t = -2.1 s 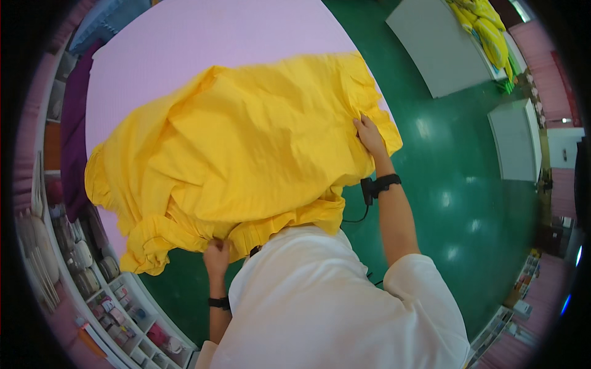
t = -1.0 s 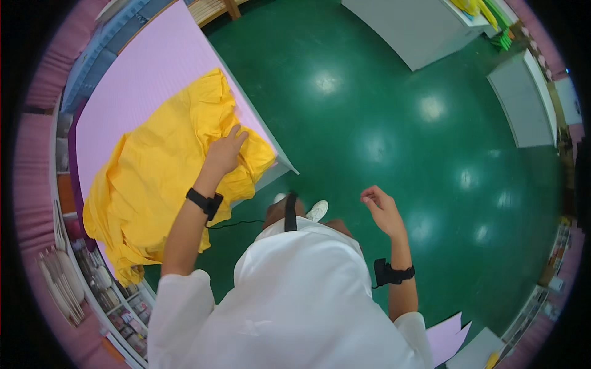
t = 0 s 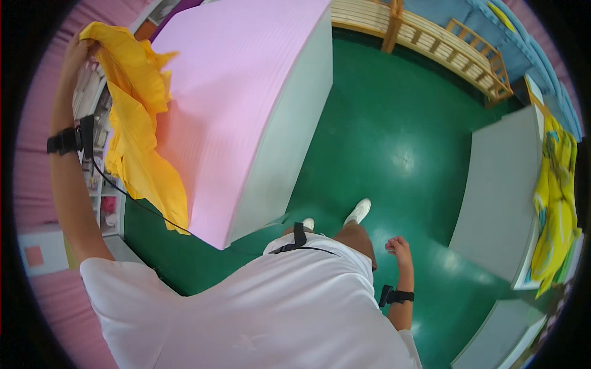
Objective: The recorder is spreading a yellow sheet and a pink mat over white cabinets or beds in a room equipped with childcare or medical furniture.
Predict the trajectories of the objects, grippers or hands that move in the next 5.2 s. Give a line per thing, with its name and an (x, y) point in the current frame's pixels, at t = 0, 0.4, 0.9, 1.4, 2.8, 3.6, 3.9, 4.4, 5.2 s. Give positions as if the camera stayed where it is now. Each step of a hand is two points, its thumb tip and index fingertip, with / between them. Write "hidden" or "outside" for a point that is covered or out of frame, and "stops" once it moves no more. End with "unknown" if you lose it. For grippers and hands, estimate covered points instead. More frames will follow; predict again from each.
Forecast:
yellow ruffled sheet: (137, 115) (120, 105) (149, 52) outside (223, 63) (239, 40) (242, 33) (247, 34) (253, 48)
right hand: (393, 236)/(390, 237) (426, 163)/(424, 165) (360, 77)/(360, 80) (341, 1)/(343, 4) (327, 4)/(334, 5) outside outside outside (320, 2)/(318, 4)

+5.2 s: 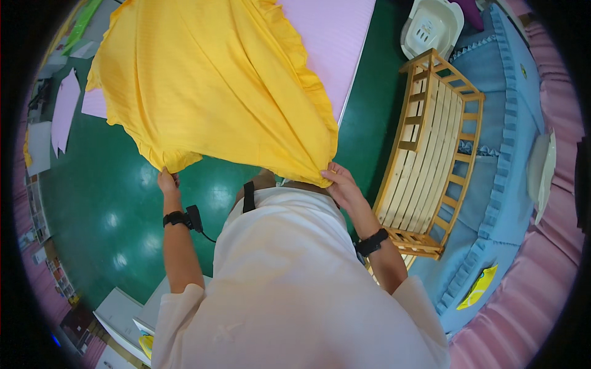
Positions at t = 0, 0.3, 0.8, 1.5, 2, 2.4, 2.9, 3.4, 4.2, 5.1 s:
yellow ruffled sheet: (212, 78) (213, 76) (209, 72) (205, 72) (184, 51) (198, 40) (164, 37) (122, 52) (126, 46) (155, 21)
left hand: (164, 163)/(169, 166) (178, 147)/(188, 147) (202, 137)/(201, 150) (213, 136)/(215, 137) (165, 146)/(172, 154) (88, 117)/(97, 112) (103, 68)/(107, 67) (93, 104)/(98, 100) (96, 112)/(96, 110) (104, 48)/(107, 47)
right hand: (324, 171)/(325, 167) (319, 171)/(328, 162) (316, 177)/(321, 170) (339, 166)/(345, 162) (255, 147)/(267, 111) (272, 145)/(278, 112) (286, 154)/(302, 128) (134, 105)/(140, 94) (124, 124)/(132, 118) (113, 89)/(116, 99)

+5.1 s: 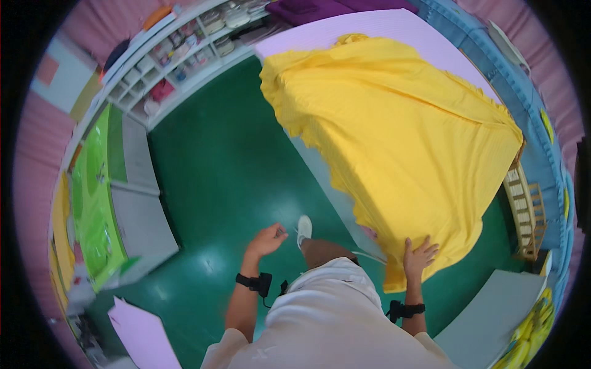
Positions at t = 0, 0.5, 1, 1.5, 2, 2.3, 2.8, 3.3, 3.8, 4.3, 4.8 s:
yellow ruffled sheet: (402, 138) (375, 91) (371, 81) (345, 58) (332, 57) (336, 66) (339, 50) (363, 71) (362, 54) (358, 56) (355, 56)
left hand: (286, 234)/(282, 231) (236, 132)/(235, 131) (277, 70)/(277, 69) (275, 42)/(274, 45) (267, 42)/(268, 44) (269, 43)/(270, 42) (362, 35)/(366, 42) (372, 52)/(376, 58) (383, 3)/outside (365, 12)/(369, 12) (371, 27)/(379, 25)
right hand: (406, 241)/(429, 236) (311, 125)/(321, 113) (285, 70)/(301, 70) (294, 66)/(288, 67) (273, 63)/(274, 74) (269, 63)/(275, 71) (261, 55)/(264, 62) (259, 58)/(260, 62) (263, 60)/(261, 67) (257, 56)/(260, 66) (249, 50)/(248, 58)

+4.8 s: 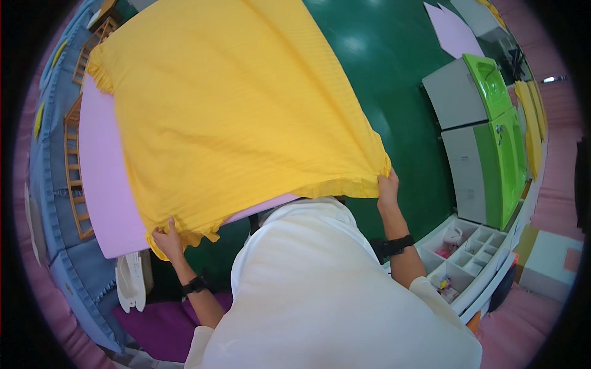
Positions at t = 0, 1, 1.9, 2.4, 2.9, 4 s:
yellow ruffled sheet: (231, 111) (242, 112) (237, 119) (242, 124) (243, 135) (222, 148)
left hand: (170, 217)/(157, 222) (164, 214)/(145, 225) (227, 218)/(216, 205) (208, 227)/(207, 222) (224, 255)/(226, 255) (237, 225)/(239, 225)
right hand: (379, 173)/(378, 159) (376, 152)/(370, 146) (373, 162)/(367, 163) (377, 164)/(388, 160) (358, 165)/(354, 162) (308, 183)/(309, 182)

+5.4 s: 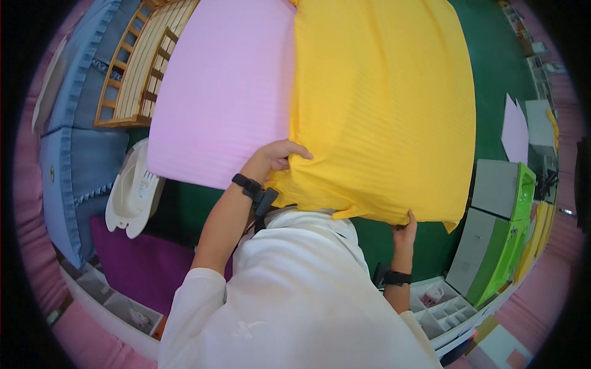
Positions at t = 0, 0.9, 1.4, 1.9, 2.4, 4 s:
yellow ruffled sheet: (379, 106) (353, 86) (357, 86) (357, 74) (309, 70) (280, 87)
left hand: (310, 153)/(315, 150) (225, 173)/(236, 159) (267, 133)/(268, 117) (269, 144)/(282, 120) (166, 150)/(184, 130) (156, 161)/(160, 158)
right hand: (412, 209)/(406, 207) (374, 201)/(372, 195) (373, 201)/(371, 194) (371, 199)/(368, 190) (380, 200)/(377, 195) (241, 185)/(234, 202)

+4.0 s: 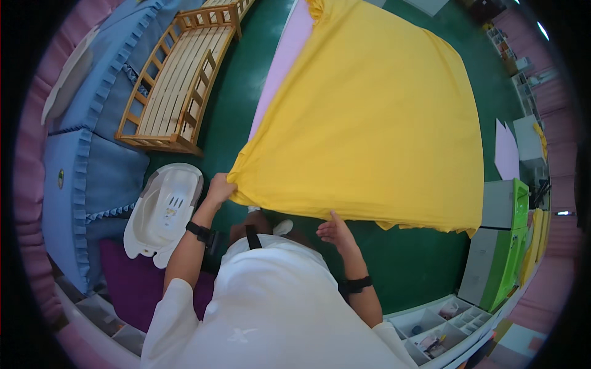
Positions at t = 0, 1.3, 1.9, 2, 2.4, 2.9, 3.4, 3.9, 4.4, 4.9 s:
yellow ruffled sheet: (369, 129) (368, 101) (387, 89) (386, 79) (386, 81) (368, 57) (360, 54) (354, 38) (348, 39) (348, 34)
left hand: (234, 183)/(236, 181) (201, 123)/(202, 123) (279, 28)/(280, 31) (295, 21)/(297, 25) (335, 22)/(330, 24) (279, 13)/(283, 17) (276, 22)/(274, 25) outside outside outside
right hand: (333, 210)/(321, 226) (272, 215)/(269, 216) (273, 212)/(274, 214) (268, 175)/(266, 178) (234, 104)/(233, 105) (286, 102)/(291, 101) (293, 108)/(303, 114) (264, 105)/(270, 109) (255, 118)/(259, 130) (243, 107)/(256, 122)

